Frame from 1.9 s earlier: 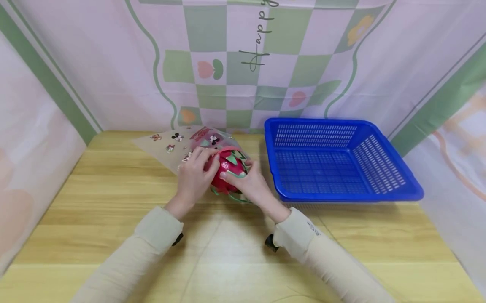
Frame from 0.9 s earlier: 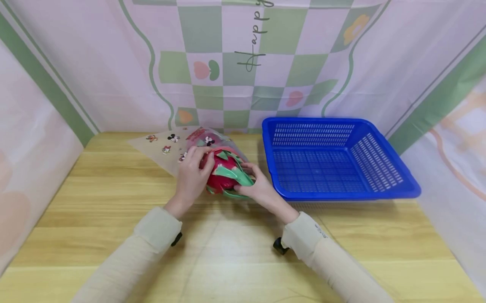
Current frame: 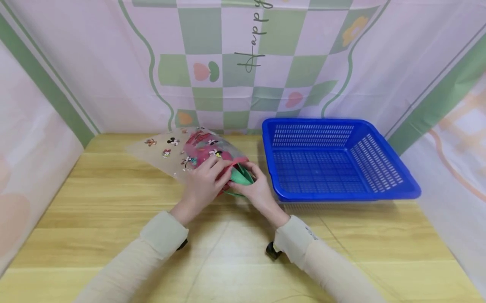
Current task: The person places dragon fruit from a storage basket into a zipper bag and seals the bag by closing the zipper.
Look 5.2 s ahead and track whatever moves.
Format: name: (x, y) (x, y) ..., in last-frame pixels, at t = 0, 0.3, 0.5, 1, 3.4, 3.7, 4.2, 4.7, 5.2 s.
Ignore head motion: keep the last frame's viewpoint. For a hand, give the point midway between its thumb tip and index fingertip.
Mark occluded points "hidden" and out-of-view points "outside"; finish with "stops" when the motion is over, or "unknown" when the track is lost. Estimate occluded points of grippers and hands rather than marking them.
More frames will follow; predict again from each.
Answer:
pink dragon fruit with green scales: (224, 168) (222, 167) (219, 166) (210, 165) (190, 165) (187, 171) (190, 168) (186, 168) (183, 171)
left hand: (240, 165) (238, 164) (239, 165) (241, 170) (233, 170) (224, 166) (236, 176) (239, 179) (235, 168)
right hand: (245, 172) (244, 170) (241, 170) (234, 174) (227, 171) (224, 174) (232, 175) (231, 168) (228, 167)

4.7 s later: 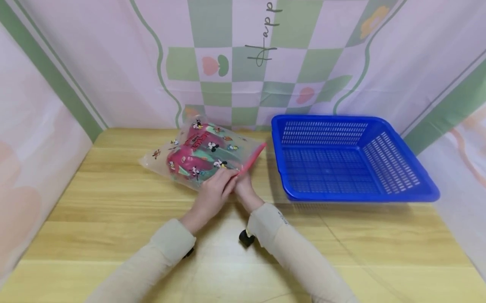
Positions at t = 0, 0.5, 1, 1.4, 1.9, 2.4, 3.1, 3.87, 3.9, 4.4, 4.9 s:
left hand: (247, 176) (244, 165) (242, 165) (244, 168) (252, 173) (251, 190) (251, 190) (252, 196) (252, 197) (254, 190) (254, 187)
right hand: (238, 164) (236, 164) (246, 164) (250, 178) (249, 194) (252, 185) (253, 189) (255, 187) (255, 186) (259, 184) (258, 182)

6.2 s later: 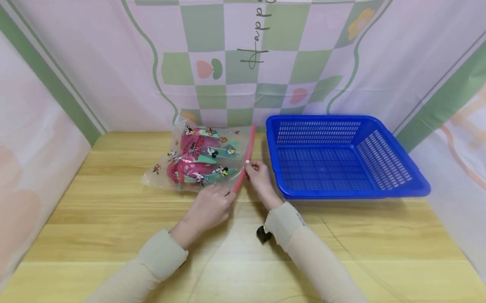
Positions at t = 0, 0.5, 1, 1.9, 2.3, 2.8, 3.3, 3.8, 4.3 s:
left hand: (243, 197) (246, 196) (245, 184) (243, 188) (241, 191) (240, 193) (236, 196) (234, 196) unknown
right hand: (256, 167) (257, 164) (254, 168) (258, 164) (265, 158) (267, 154) stops

